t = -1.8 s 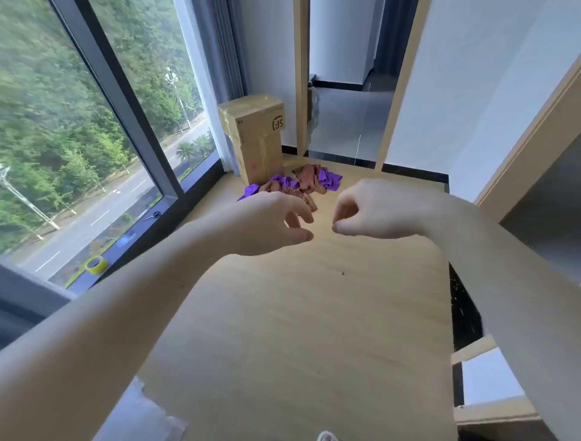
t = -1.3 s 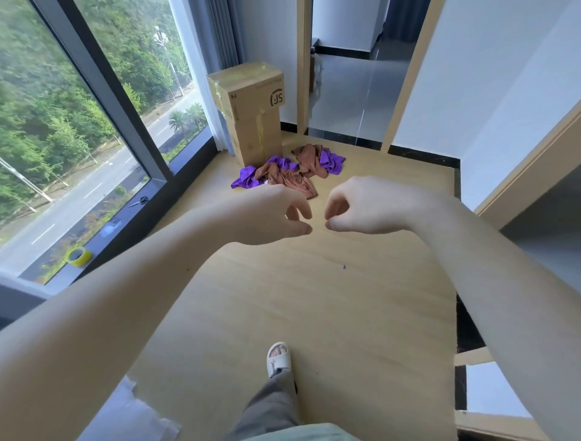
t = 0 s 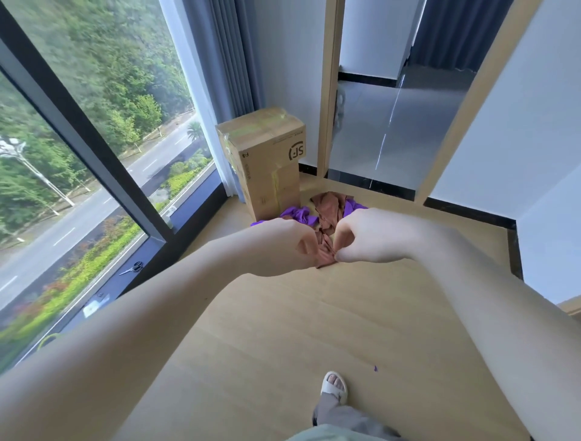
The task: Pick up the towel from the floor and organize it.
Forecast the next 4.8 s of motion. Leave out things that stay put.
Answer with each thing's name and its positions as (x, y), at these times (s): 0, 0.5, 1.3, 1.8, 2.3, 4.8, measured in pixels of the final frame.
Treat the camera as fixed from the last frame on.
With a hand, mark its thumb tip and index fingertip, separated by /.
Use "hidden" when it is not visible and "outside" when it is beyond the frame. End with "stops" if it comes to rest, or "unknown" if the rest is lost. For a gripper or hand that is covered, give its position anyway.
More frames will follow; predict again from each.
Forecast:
brown and purple towel bundle: (295, 216) (295, 216) (295, 216) (295, 216) (295, 216) (283, 232)
left hand: (318, 258)/(315, 256) (335, 199)/(331, 202) (312, 152)/(311, 158) (312, 152)/(309, 156) (302, 161)/(300, 163) (285, 235)/(272, 226)
right hand: (339, 254)/(339, 257) (350, 194)/(349, 197) (324, 151)/(323, 150) (318, 151)/(318, 152) (308, 158)/(303, 157) (288, 232)/(286, 224)

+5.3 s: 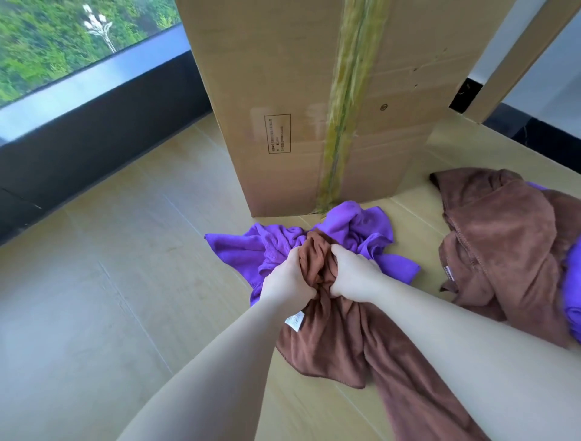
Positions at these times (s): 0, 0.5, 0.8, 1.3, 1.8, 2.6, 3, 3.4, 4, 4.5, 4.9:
brown and purple towel bundle: (318, 271) (356, 276) (466, 260) hidden hidden hidden hidden hidden hidden hidden hidden
left hand: (310, 291)/(303, 251) (352, 301)/(345, 247) (508, 314)/(459, 188) unknown
right hand: (334, 291)/(331, 260) (385, 309)/(372, 247) outside/(516, 168) unknown

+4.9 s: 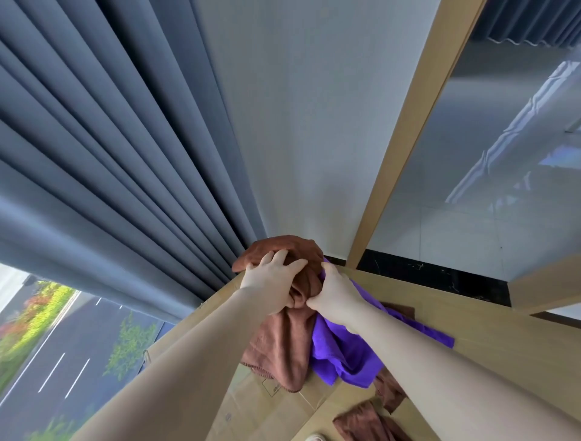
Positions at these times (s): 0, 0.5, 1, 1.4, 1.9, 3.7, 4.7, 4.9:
brown and purple towel bundle: (307, 318) (306, 313) (312, 323) (300, 309) stops
bunch of brown towels: (368, 425) (368, 425) (368, 425) (368, 425) (368, 425) outside (383, 397) (387, 397)
left hand: (293, 299)/(306, 256) (284, 295)/(310, 257) (339, 300)/(350, 269) (436, 318)/(439, 296) (495, 357)/(487, 331) (379, 428)/(381, 407) (395, 381)/(379, 361) (393, 381)/(389, 375)
right hand: (305, 298)/(320, 260) (336, 296)/(329, 271) (363, 300)/(351, 279) (455, 332)/(438, 316) (538, 363)/(515, 352) (408, 411)/(402, 388) (404, 383)/(399, 361) (408, 386)/(402, 380)

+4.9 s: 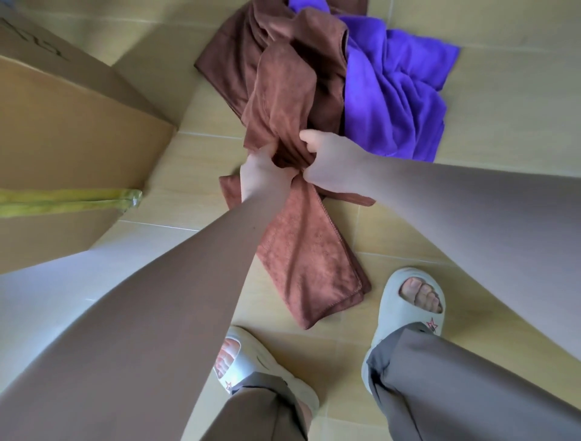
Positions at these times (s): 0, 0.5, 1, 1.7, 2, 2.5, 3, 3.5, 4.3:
bunch of brown towels: (300, 200) (305, 201) outside hidden hidden hidden hidden hidden hidden
left hand: (289, 168)/(285, 158) (288, 184)/(279, 190) unknown
right hand: (316, 169)/(305, 161) (325, 192)/(298, 143) (399, 176)/outside unknown

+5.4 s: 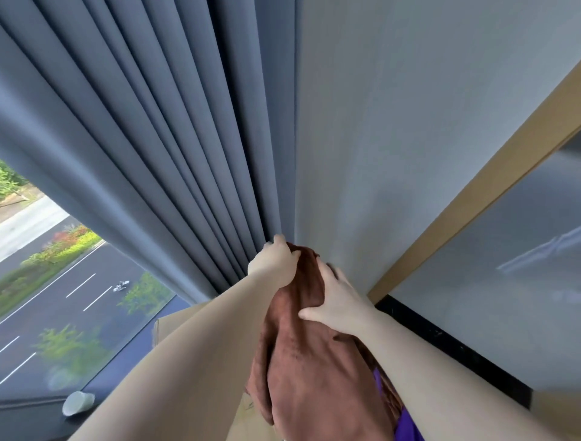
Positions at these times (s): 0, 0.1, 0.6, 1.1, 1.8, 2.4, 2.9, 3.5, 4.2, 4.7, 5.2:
bunch of brown towels: (313, 350) (310, 347) (308, 351) (336, 430) stops
purple towel: (407, 427) (407, 427) (407, 427) (407, 427) (407, 427) (407, 427) (421, 430) (408, 425) (421, 423) (455, 420) (516, 421)
left hand: (297, 250)/(282, 243) (294, 250)/(287, 237) (303, 266)/(295, 274) (343, 246)/(335, 250) (527, 377)/(512, 375) (461, 395)/(451, 397) (415, 410)/(408, 416) (407, 406)/(397, 404) (426, 410)/(425, 409) (474, 420)/(474, 416) (514, 397)/(519, 397)
right hand: (298, 313)/(318, 252) (295, 308)/(315, 252) (295, 305)/(318, 262) (332, 309)/(361, 262) (528, 436)/(533, 383) (472, 425)/(477, 402) (428, 419)/(427, 408) (411, 393)/(399, 398) (435, 409)/(429, 398) (477, 417)/(483, 402) (528, 421)/(517, 401)

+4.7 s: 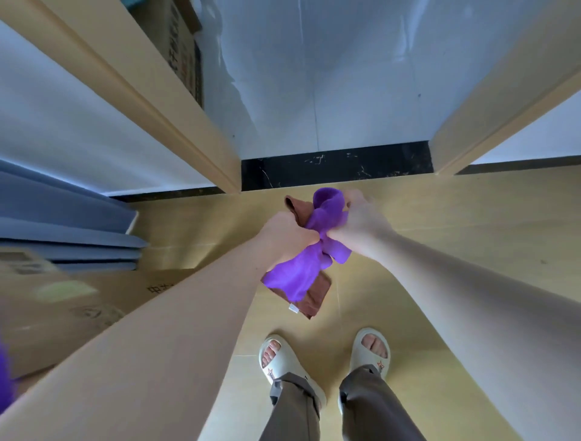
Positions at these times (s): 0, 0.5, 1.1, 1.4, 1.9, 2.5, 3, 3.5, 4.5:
purple towel: (310, 250) (308, 209) hidden hidden hidden outside outside outside hidden
left hand: (316, 237)/(320, 230) (264, 173)/(251, 168) unknown
right hand: (328, 227)/(333, 201) (317, 194)/(302, 173) unknown

